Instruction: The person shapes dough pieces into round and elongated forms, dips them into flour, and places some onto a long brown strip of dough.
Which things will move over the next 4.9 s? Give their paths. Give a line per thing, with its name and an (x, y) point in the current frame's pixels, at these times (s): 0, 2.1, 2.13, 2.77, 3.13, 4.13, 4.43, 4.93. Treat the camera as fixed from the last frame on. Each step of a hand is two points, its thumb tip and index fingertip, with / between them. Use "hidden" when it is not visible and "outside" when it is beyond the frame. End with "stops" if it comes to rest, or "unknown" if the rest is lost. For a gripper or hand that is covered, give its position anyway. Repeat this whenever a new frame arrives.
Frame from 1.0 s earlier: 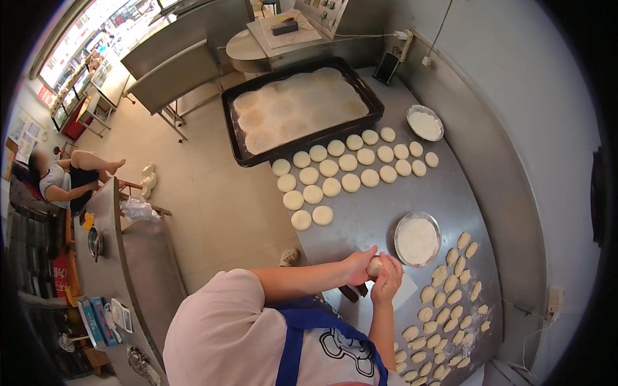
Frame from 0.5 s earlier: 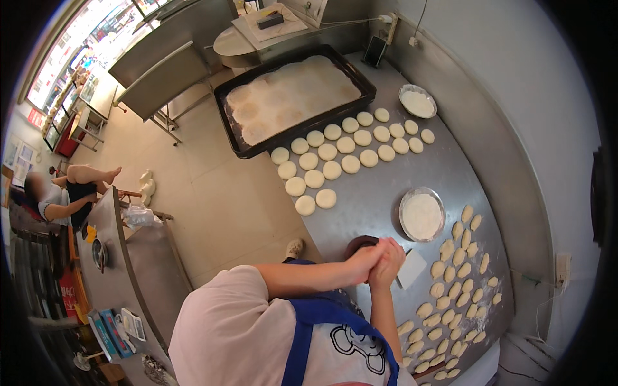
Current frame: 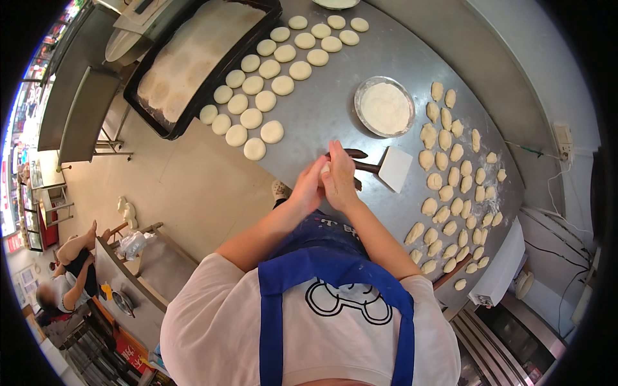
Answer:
round white dough bun: (325, 170) (289, 111) stops
white plastic dough scraper: (394, 169) (394, 169) (394, 169) (418, 187) (407, 201) (468, 128) (441, 143) (426, 88)
oblong pale dough piece: (436, 91) (436, 91) (436, 91) (436, 91) (436, 91) (436, 91) (436, 91) (422, 93)
oblong pale dough piece: (450, 97) (450, 97) (450, 97) (450, 97) (450, 97) (450, 97) (450, 97) (435, 104)
oblong pale dough piece: (446, 118) (446, 118) (446, 118) (446, 118) (446, 118) (446, 118) (419, 131) (406, 136)
oblong pale dough piece: (457, 127) (457, 127) (457, 127) (457, 127) (457, 127) (447, 132) (417, 148) (411, 151)
oblong pale dough piece: (445, 139) (445, 139) (445, 139) (445, 139) (445, 139) (445, 139) (427, 155) (425, 194)
oblong pale dough piece: (429, 135) (429, 135) (429, 135) (429, 135) (429, 135) (429, 135) (413, 126) (404, 130)
oblong pale dough piece: (426, 159) (426, 159) (426, 159) (426, 159) (426, 159) (426, 159) (408, 141) (399, 146)
left hand: (325, 159)/(334, 156) (281, 122)/(270, 112) (284, 128)/(273, 117) (333, 196)/(335, 180) (340, 201)/(345, 185) (348, 193)/(353, 178) (358, 190)/(365, 177) (357, 187)/(364, 174)
right hand: (328, 169)/(333, 147) (427, 162)/(435, 158) (427, 161)/(434, 157) (400, 197)/(420, 188) (403, 200)/(402, 200) (468, 128)/(468, 124) (434, 138)/(431, 134) (432, 95)/(428, 90)

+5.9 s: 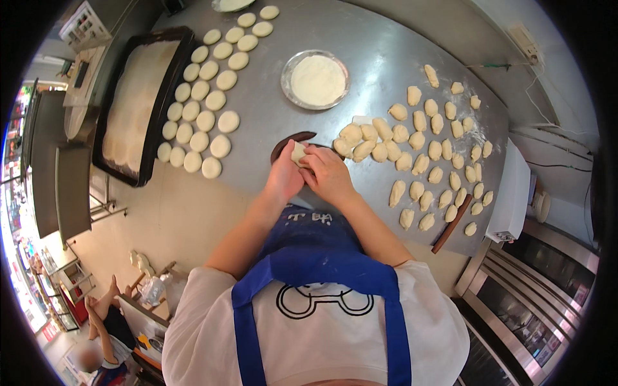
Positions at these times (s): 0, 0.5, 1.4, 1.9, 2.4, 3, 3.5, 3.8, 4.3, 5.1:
round white dough bun: (299, 153) (310, 168) (303, 169) (292, 187) (291, 193) (313, 192) (310, 189) (309, 187) (306, 184) (309, 178)
small brown paste piece: hidden hidden hidden hidden hidden hidden hidden (351, 165) (352, 167) (311, 179)
left hand: (293, 143)/(313, 145) (304, 163)/(319, 154) (293, 164)/(311, 154) (270, 162)/(304, 160) (286, 180)/(296, 178) (318, 189)/(315, 165) (328, 189)/(330, 152) (330, 187)/(332, 153) (309, 175)/(317, 172) (315, 174)/(320, 172)
right hand: (308, 168)/(310, 156) (313, 161)/(303, 154) (304, 163)/(296, 161) (288, 175)/(283, 167) (344, 148)/(345, 162) (333, 161)/(339, 154) (335, 159)/(339, 157) (346, 161)/(349, 168) (354, 146)/(350, 158) (319, 187)/(320, 180)

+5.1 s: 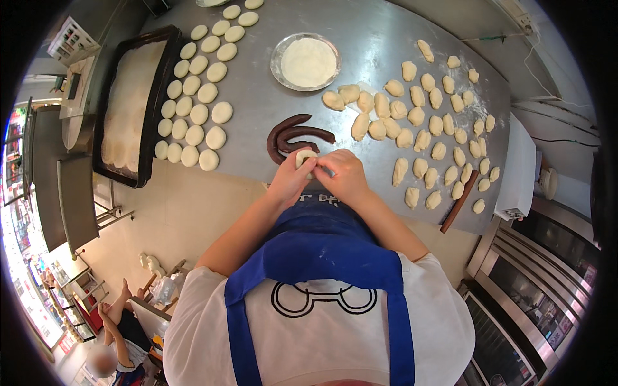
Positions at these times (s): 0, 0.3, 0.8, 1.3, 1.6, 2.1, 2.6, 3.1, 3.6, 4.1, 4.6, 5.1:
round white dough bun: (306, 160) (299, 171) (299, 160) (290, 170) (302, 176) (292, 170) (293, 162) (269, 148) (210, 155) (209, 155) (208, 156) (210, 167)
small brown paste piece: (308, 161) (300, 170) (306, 157) (301, 162) (298, 164) (294, 168) (296, 160) (273, 148) hidden hidden hidden hidden
left hand: (312, 156)/(318, 154) (298, 161)/(308, 160) (285, 144)/(307, 146) (287, 157)/(299, 154) (300, 158)/(313, 158) (288, 161)/(297, 158) (292, 154)/(299, 150) (269, 145)/(274, 130) (206, 160)/(204, 143) (209, 159)/(210, 139) (205, 152)/(210, 133) (201, 157)/(219, 144)
right hand: (317, 168)/(317, 162) (323, 148)/(321, 147) (306, 162)/(306, 147) (348, 131)/(342, 145) (308, 166)/(306, 147) (318, 152)/(320, 149) (320, 150)/(323, 148) (273, 141)/(265, 136) (206, 145)/(201, 147) (203, 164)/(204, 159) (197, 140)/(194, 146) (204, 162)/(198, 148)

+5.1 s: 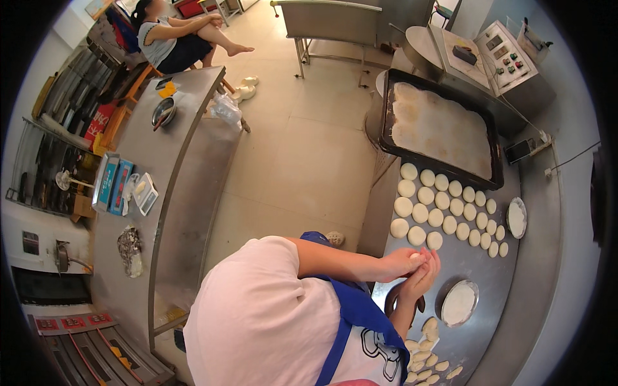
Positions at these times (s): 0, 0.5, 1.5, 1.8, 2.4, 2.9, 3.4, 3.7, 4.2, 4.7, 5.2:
round white dough bun: (416, 258) (417, 262) (404, 266) hidden hidden hidden (435, 246) (448, 247) (453, 253) stops
pale dough ball: (430, 324) (430, 324) (430, 324) (430, 324) (430, 324) (430, 324) (430, 324) (430, 324) (419, 325) (422, 356) (424, 340)
left hand: (427, 253)/(429, 264) (427, 258)/(428, 267) (397, 279)/(408, 263) (403, 272)/(420, 257) (402, 271)/(423, 255) (389, 263)/(403, 253) (430, 244)/(430, 234) (441, 237)/(445, 227) (399, 309)/(402, 307) (418, 341)/(420, 339) (428, 331)/(426, 341)
right hand: (428, 262)/(432, 247) (422, 264)/(424, 247) (416, 300)/(427, 294) (411, 341)/(416, 335) (408, 329)/(415, 326) (404, 322)/(409, 320) (400, 322)/(402, 321) (411, 328)/(415, 328) (417, 325)/(424, 327) (442, 364)/(443, 370) (422, 346)/(435, 348)

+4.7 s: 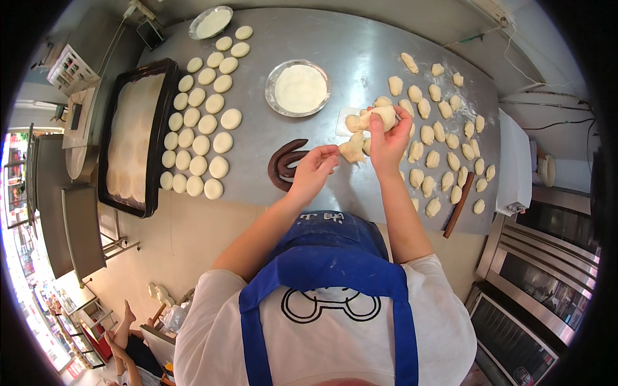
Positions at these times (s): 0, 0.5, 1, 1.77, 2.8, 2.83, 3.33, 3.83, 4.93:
pale dough ball: (354, 148) (319, 162) (319, 173) (314, 169) hidden hidden (288, 172) (301, 203) hidden
left hand: (333, 156)/(335, 146) (307, 157)/(327, 152) (315, 169)/(327, 161) (312, 163)/(325, 156) (291, 164)/(316, 159) (292, 164)/(317, 158) (271, 168)/(305, 161) (304, 196)/(311, 192) (318, 203)/(313, 168)
right hand: (368, 117)/(382, 107) (327, 165)/(334, 141) (326, 166)/(317, 159) (324, 172)/(322, 155) (299, 172)/(304, 172) (300, 170)/(306, 171) (291, 182)/(280, 167) (311, 161)/(306, 170) (322, 176)/(328, 175)

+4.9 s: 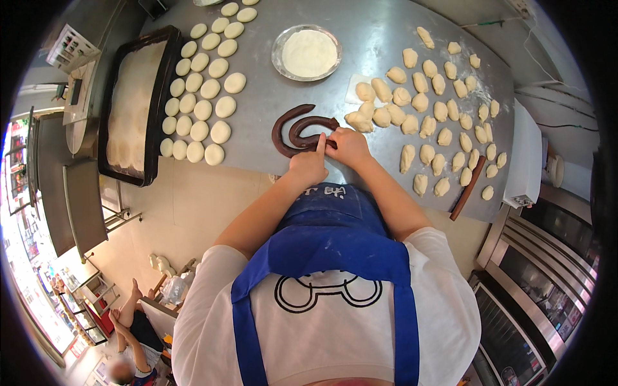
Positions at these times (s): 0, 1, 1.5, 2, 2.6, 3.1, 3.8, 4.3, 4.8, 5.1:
pale dough ball: hidden (321, 151) (319, 156) (305, 160) (305, 147) (312, 129) hidden hidden (302, 60) (288, 76)
small brown paste piece: hidden (356, 124) (325, 142) (310, 157) (306, 143) (316, 127) hidden hidden hidden hidden
left hand: (324, 172)/(320, 135) (317, 140)/(329, 140) (317, 134)/(333, 130) (305, 148)/(311, 146) (300, 136)/(312, 130) (306, 128)/(314, 114) (280, 124)/(304, 115) (282, 125)/(302, 120) (260, 114)/(285, 117) (260, 113)/(282, 111)
right hand: (329, 144)/(335, 144) (361, 113)/(348, 119) (324, 148)/(320, 124) (317, 152)/(316, 148) (313, 134)/(301, 126) (310, 120)/(298, 119) (290, 133)/(295, 139) (288, 122)/(277, 111) (303, 52)/(301, 49) (290, 68)/(285, 65)

